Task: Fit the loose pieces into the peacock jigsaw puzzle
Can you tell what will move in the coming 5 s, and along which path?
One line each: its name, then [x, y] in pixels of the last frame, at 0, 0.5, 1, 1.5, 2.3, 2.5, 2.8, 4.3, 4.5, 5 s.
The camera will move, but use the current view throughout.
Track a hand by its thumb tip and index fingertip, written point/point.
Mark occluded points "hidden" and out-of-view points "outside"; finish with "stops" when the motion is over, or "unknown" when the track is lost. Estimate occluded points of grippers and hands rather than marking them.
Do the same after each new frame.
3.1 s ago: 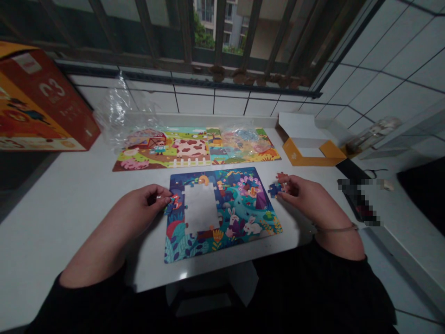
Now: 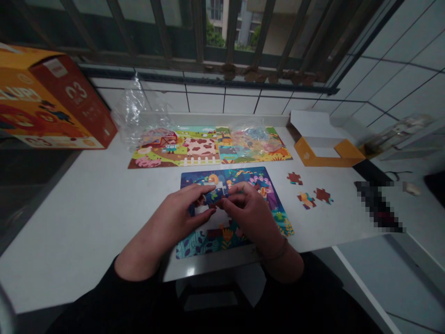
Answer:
dark blue patterned puzzle piece: [216, 195] [211, 191] [199, 188] stops
reddish-brown puzzle piece: [294, 178] [294, 178] [294, 178] [294, 178] [296, 179] [296, 179] [290, 178] [237, 183] [208, 198] [204, 201]
left hand: [211, 209]/[216, 190] [185, 196]/[193, 190] [187, 197]/[195, 193] [190, 199]/[198, 193] [193, 200]/[197, 191] [193, 200]/[197, 191] [194, 200]/[196, 189] [189, 196]/[195, 191] [188, 195]/[196, 189] [192, 199]/[196, 190]
right hand: [218, 201]/[226, 197] [217, 189]/[216, 178] [207, 188]/[206, 183] [206, 187]/[207, 187] [276, 170]/[278, 168] [293, 182]/[301, 180] [290, 183]/[293, 179] [238, 178]/[241, 177] [206, 197]/[211, 193] [207, 201]/[209, 205]

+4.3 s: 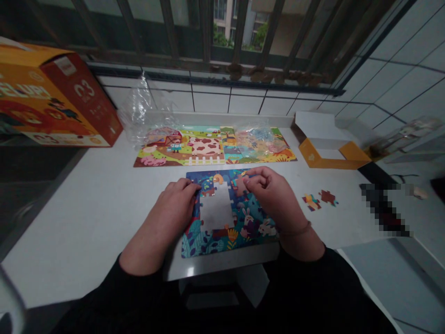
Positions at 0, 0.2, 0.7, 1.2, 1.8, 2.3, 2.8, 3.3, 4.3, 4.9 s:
reddish-brown puzzle piece: [243, 183] [214, 198] [209, 201] stops
brown puzzle piece with teal corners: [328, 198] [328, 198] [328, 198] [328, 198] [326, 195] [324, 194] [315, 178] [234, 189] [209, 224] [207, 225]
left hand: [194, 195]/[200, 191] [193, 194]/[200, 189] [197, 199]/[200, 190] [199, 199]/[200, 190] [202, 201]/[200, 193] [204, 199]/[201, 192] [203, 200]/[200, 194] [204, 201]/[201, 198] [202, 201]/[202, 194] [200, 202]/[202, 192]
right hand: [244, 178]/[246, 178] [212, 197]/[216, 193] [212, 201]/[214, 204] [210, 199]/[209, 206] [305, 184]/[307, 183] [320, 196]/[323, 200] [312, 178]/[312, 179] [230, 192]/[244, 189] [216, 221]/[216, 216] [212, 221]/[213, 213]

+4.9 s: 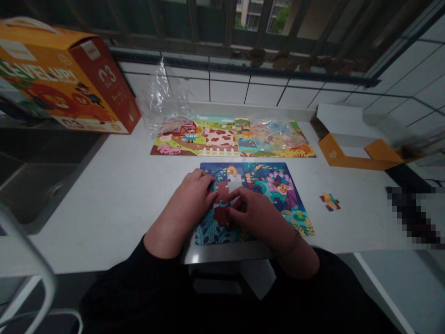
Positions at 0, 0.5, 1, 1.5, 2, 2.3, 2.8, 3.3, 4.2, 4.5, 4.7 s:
brown puzzle piece with teal corners: [222, 214] [235, 207] [224, 212] [228, 209] [227, 201] [221, 209] stops
right hand: [225, 211]/[226, 204] [238, 202]/[233, 200] [223, 205]/[214, 202] [227, 216]/[216, 204] [231, 208]/[223, 191] [222, 211]/[223, 205] [226, 206]/[234, 208] [226, 209]/[221, 199] [221, 211]/[225, 205] [223, 211]/[227, 207] [224, 209]/[227, 209]

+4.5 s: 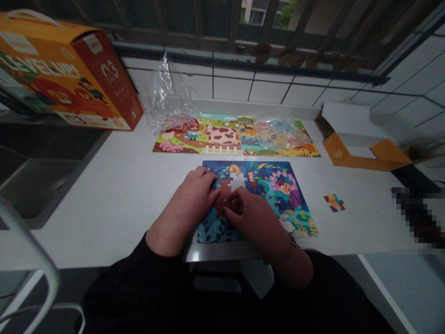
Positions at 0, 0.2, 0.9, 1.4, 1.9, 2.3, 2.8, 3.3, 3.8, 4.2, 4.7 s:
orange and teal puzzle piece: [334, 202] [334, 202] [333, 199] [328, 194] [251, 206] [243, 208] [249, 194] [239, 191] [239, 202] [241, 208] [240, 210]
left hand: [214, 190]/[216, 185] [215, 191]/[217, 182] [220, 194]/[218, 182] [220, 194]/[217, 181] [220, 195]/[218, 182] [220, 195]/[217, 183] [220, 195]/[218, 184] [220, 195]/[217, 184] [219, 195]/[216, 185] [220, 196]/[218, 184] [223, 196]/[218, 182]
right hand: [225, 209]/[229, 206] [226, 208]/[230, 207] [331, 198]/[344, 198] [325, 200]/[330, 200] [254, 211]/[252, 205] [247, 215]/[242, 203] [252, 194]/[254, 195] [243, 193]/[242, 185] [244, 200]/[242, 195] [245, 203]/[249, 203] [244, 205]/[247, 207]

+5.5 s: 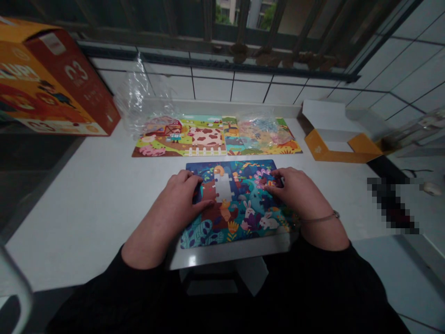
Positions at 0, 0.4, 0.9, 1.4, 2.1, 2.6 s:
pink and orange puzzle piece: [270, 184] [247, 186] [222, 194] stops
left hand: [211, 200]/[204, 184] [211, 200]/[204, 185] [211, 200]/[203, 188] [210, 200]/[203, 190] [210, 201]/[210, 195] [213, 202]/[221, 195]
right hand: [267, 185]/[271, 177] [244, 189]/[249, 177] [221, 198]/[226, 194] [227, 198]/[224, 204] [224, 201]/[218, 195] [239, 191]/[230, 192]

